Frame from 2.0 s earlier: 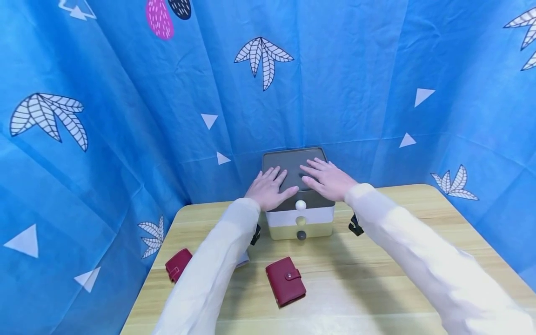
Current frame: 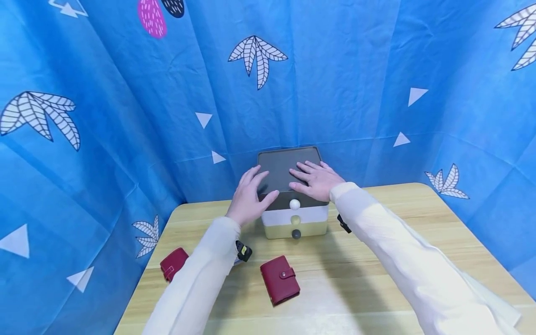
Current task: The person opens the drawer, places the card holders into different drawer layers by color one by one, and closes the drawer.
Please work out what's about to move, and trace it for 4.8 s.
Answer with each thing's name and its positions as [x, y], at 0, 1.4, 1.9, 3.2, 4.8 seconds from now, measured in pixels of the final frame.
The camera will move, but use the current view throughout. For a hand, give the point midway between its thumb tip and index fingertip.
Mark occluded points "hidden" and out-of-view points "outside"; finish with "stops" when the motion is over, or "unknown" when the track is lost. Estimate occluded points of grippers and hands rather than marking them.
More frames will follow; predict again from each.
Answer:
left hand: [270, 182] [288, 225] [294, 222] [296, 219] [299, 237]

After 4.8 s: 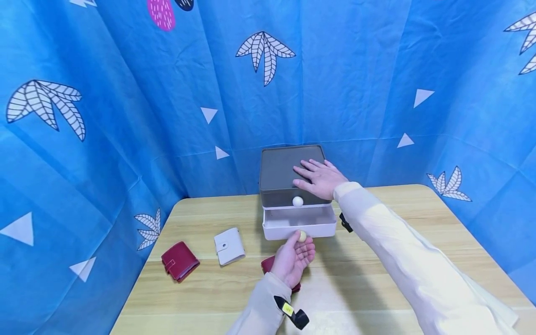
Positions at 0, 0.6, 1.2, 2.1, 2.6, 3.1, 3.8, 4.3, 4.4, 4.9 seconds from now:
white drawer with yellow knob: [299, 222] [301, 228] [302, 231] stops
red card holder with round snap: [273, 269] [273, 269] [273, 269] [273, 269] [273, 269] [273, 269] [273, 269] [273, 269] [303, 270] [298, 270]
left hand: [303, 235] [305, 246] [307, 255] [309, 261] [309, 263] [305, 266] [284, 275] [276, 268] [279, 270] [281, 276]

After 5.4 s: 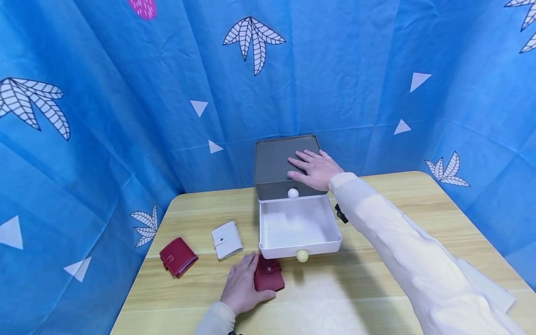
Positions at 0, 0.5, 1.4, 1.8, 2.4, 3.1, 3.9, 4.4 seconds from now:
red card holder with round snap: [268, 274] [255, 275] [242, 278] [242, 278] [241, 276] [242, 276] [248, 276] [248, 273]
left hand: [263, 274] [251, 279] [238, 280] [228, 272] [233, 282] [237, 281] [239, 272] [236, 274]

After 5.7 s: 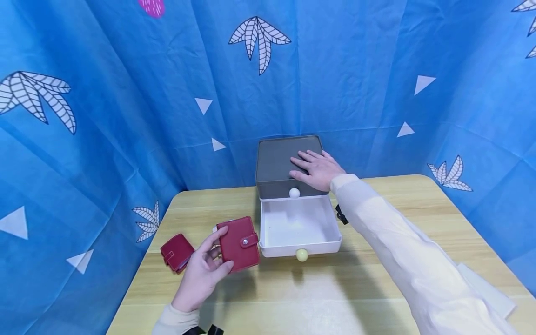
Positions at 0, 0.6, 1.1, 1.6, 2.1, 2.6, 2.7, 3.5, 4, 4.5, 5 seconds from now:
red card holder with round snap: [238, 244] [260, 233] [279, 226] [291, 220] [295, 221] [297, 219] [298, 219] [307, 217] [312, 215] stops
left hand: [227, 245] [246, 230] [266, 223] [281, 217] [286, 216] [290, 214] [291, 214] [301, 218] [305, 215] stops

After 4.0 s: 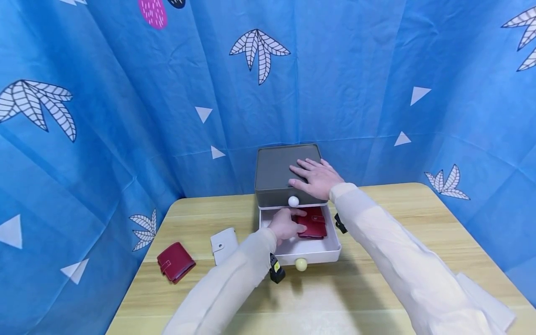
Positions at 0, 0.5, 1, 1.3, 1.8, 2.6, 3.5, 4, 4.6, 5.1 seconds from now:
left hand: [304, 223] [306, 222] [306, 223] [306, 222] [304, 223] [285, 228] [247, 231] [228, 234] [192, 240] [177, 246]

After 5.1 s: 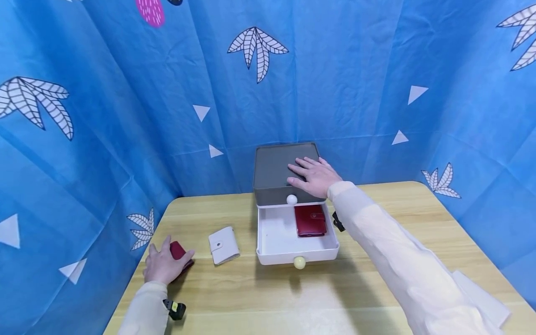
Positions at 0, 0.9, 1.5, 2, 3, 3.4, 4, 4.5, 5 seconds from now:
red card holder with strap clasp: [177, 256] [180, 259] [187, 264] [186, 265] [184, 269] stops
left hand: [175, 245] [176, 249] [183, 254] [183, 256] [180, 255] [182, 257] [184, 261] [184, 266] [184, 266]

